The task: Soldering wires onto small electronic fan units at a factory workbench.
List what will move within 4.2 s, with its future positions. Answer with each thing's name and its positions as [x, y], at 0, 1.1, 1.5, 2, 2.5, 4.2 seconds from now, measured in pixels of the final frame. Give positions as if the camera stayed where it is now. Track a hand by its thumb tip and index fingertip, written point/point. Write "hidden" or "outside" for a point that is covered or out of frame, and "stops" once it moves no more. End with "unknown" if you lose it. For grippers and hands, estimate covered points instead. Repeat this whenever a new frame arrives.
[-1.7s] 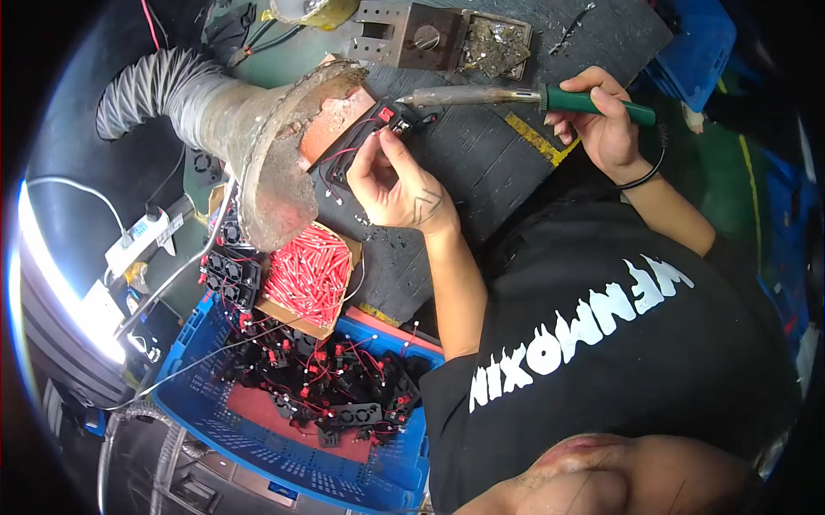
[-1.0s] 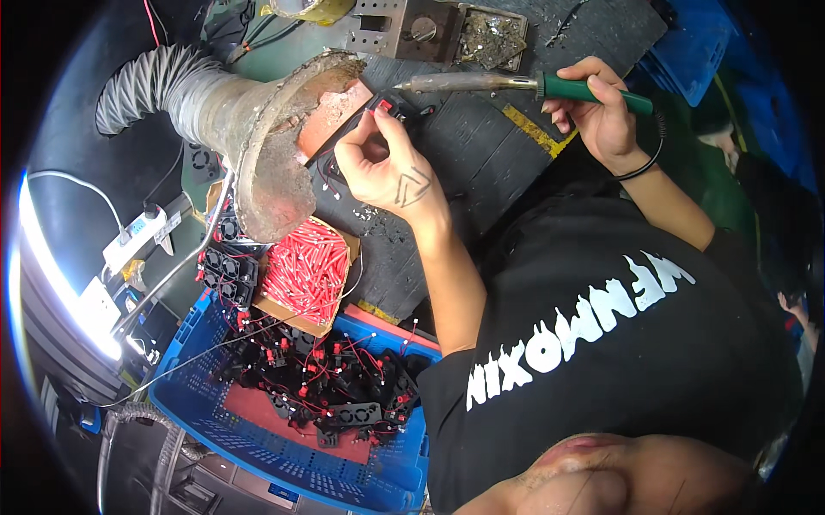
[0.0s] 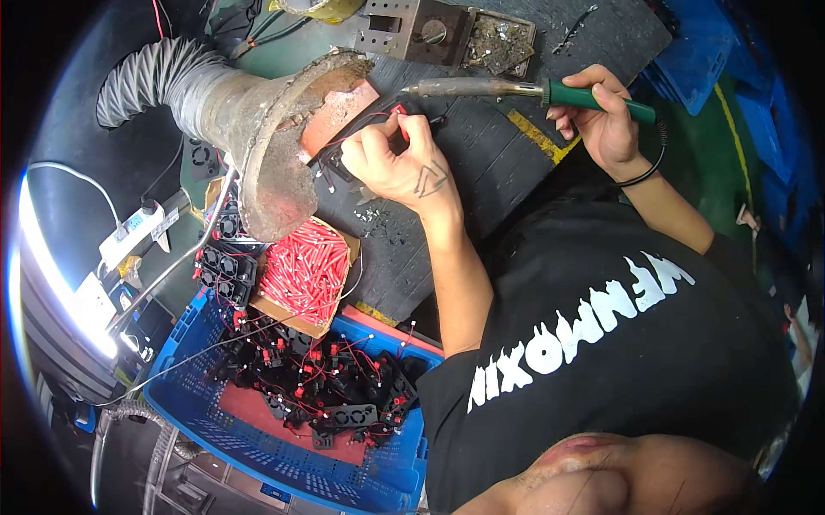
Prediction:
silver solder wire: [253, 332] [253, 332] [253, 332] [253, 332] [245, 347] [251, 257]
left hand: [403, 120]/[398, 128] [406, 115]/[400, 123] [405, 116]/[398, 123] [367, 235]/[356, 220] [363, 282]/[356, 279] [383, 148]/[378, 130]

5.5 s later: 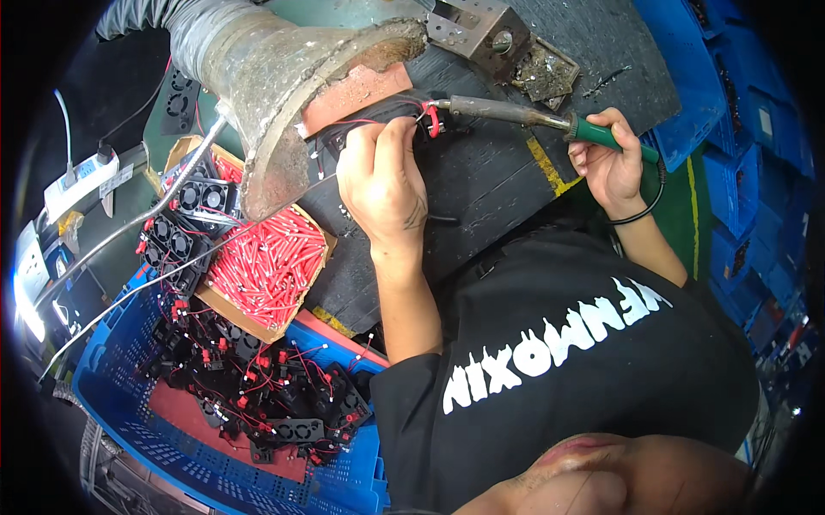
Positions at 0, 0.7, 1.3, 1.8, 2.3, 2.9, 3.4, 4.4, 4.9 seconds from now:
green-handled soldering iron: [565, 125] [566, 122] [567, 120] [567, 119] [568, 120] [569, 121] [572, 118] [572, 111] [573, 107]
black dual-fan unit: [379, 121] [379, 121] [379, 121] [379, 121] [379, 121] [379, 121] [384, 138] [399, 212] [330, 340]
silver solder wire: [235, 236] [236, 235] [238, 232] [239, 232] [239, 231] [241, 232] [122, 301] stops
left hand: [412, 128]/[407, 121] [412, 127]/[409, 120] [411, 127]/[412, 113] [413, 126]/[411, 114] [415, 119]/[412, 111] [405, 128]/[401, 118] [378, 175]/[359, 154] [409, 268]/[364, 222] [346, 380]/[296, 348]
right hand: [619, 122]/[592, 119] [620, 121]/[594, 118] [622, 121]/[596, 117] [622, 120]/[596, 116] [621, 121]/[595, 117] [622, 122]/[596, 117] [624, 119]/[597, 114] [625, 118]/[597, 108] [626, 115]/[603, 104]

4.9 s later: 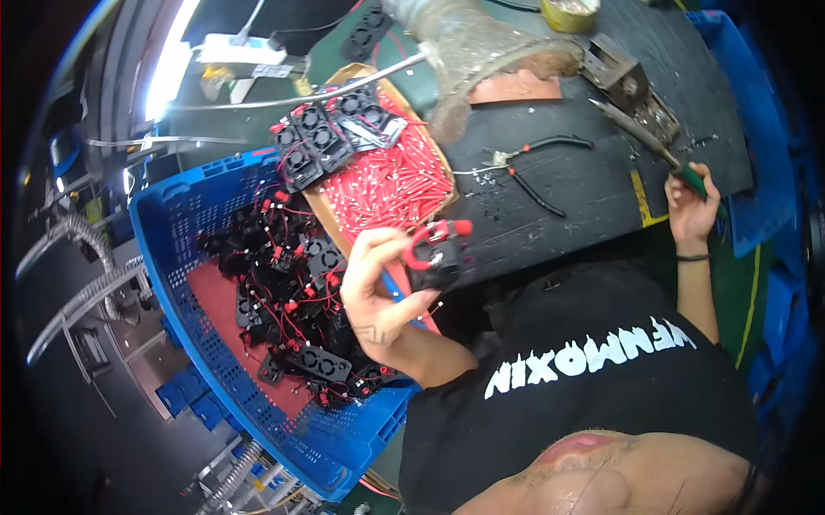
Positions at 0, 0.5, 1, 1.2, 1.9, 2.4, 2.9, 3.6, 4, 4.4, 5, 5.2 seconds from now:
green-handled soldering iron: [670, 160] [669, 157] [666, 151] [670, 145] [665, 139] [673, 138] [673, 147] [681, 154] [681, 161] stops
black dual-fan unit: [436, 255] [273, 185] [286, 133] [289, 142] stops
black dual-fan unit: hidden hidden hidden hidden [339, 309] [313, 349] [435, 242] [530, 153] [539, 123] [535, 118] stops
left hand: [434, 294]/[408, 243] [272, 177]/[263, 187] [313, 129]/[274, 142] [331, 176]/[300, 176] [346, 319]/[325, 309] [288, 371]/[282, 351] [436, 261]/[399, 212] [529, 176]/[528, 126] [536, 144]/[541, 102] [528, 132]/[532, 98] [539, 146]/[535, 102] [537, 141]/[534, 96]
right hand: [709, 177]/[693, 162] [705, 174]/[687, 160] [705, 170]/[688, 156] [708, 168]/[692, 153] [705, 160]/[687, 142] [708, 159]/[691, 140] [708, 173]/[692, 153] [714, 187]/[700, 167] [716, 196]/[702, 174] stops

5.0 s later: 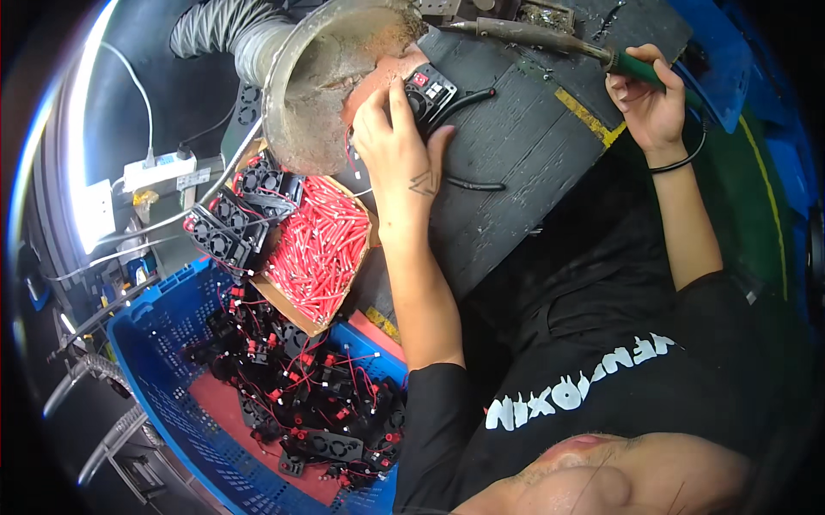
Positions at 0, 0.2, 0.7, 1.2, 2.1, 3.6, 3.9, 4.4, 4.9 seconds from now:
green-handled soldering iron: [599, 54] [600, 54] [606, 55] [597, 55] [593, 61] [566, 66] [564, 63] [559, 60] [542, 51]
black dual-fan unit: [418, 103] [413, 100] [412, 100] [401, 117] stops
silver solder wire: [206, 233] [206, 233] [206, 233] [193, 242] [263, 254] [324, 178] stops
left hand: [439, 128]/[401, 84] [436, 124]/[397, 78] [433, 120]/[395, 79] [402, 189]/[393, 171] [390, 208]/[383, 194] [421, 128]/[417, 128] stops
right hand: [660, 65]/[629, 52] [663, 67]/[631, 53] [664, 64]/[632, 49] [660, 63]/[626, 50] [657, 66]/[623, 55] [651, 44]/[603, 43] [646, 40]/[599, 41] [636, 33]/[588, 36] [598, 10]/[581, 30]

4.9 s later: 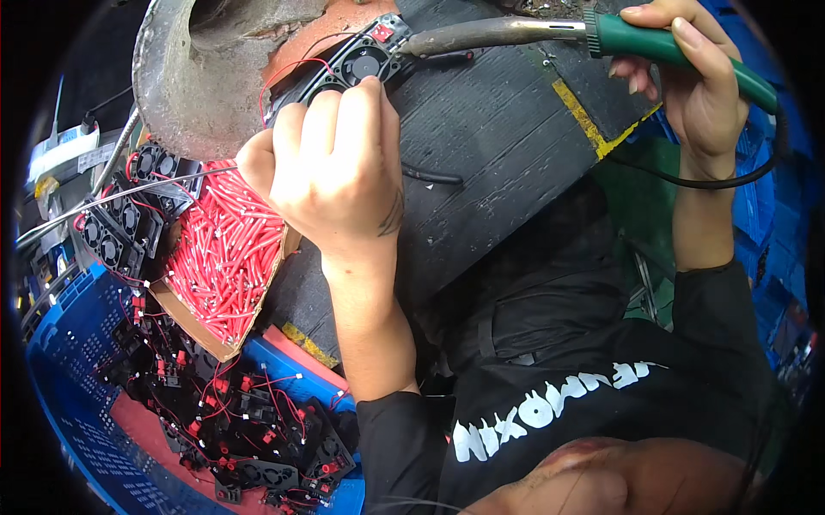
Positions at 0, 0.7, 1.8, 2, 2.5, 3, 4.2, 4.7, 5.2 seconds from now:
green-handled soldering iron: [580, 31] [583, 36] [612, 40] [605, 32] [595, 33] [593, 34] [592, 36] [613, 46] [584, 58]
silver solder wire: [214, 171] [213, 168] [209, 170] [212, 160] [215, 147] [218, 141] [215, 139] [152, 340] [160, 332]
left hand: [374, 91]/[371, 96] [374, 89]/[368, 96] [380, 88]/[371, 89] [380, 81]/[373, 83] [378, 76]/[374, 84] [374, 74]/[375, 86] [372, 75]/[374, 84] [361, 243]/[349, 240] [233, 243]/[218, 240]

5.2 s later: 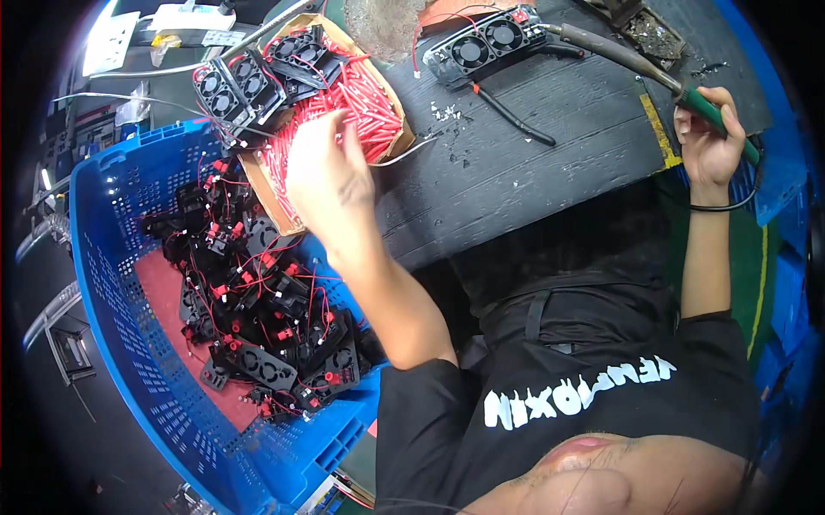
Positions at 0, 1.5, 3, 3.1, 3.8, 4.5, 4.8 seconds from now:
short red wire: hidden [325, 147] hidden hidden [520, 178] [498, 205] [509, 192]
left hand: [350, 129]/[339, 121] [329, 148]/[323, 142] [482, 101]/[463, 125] [483, 100]/[466, 127] [532, 159]/[509, 105] [489, 166]/[488, 160] [485, 178]/[483, 170]

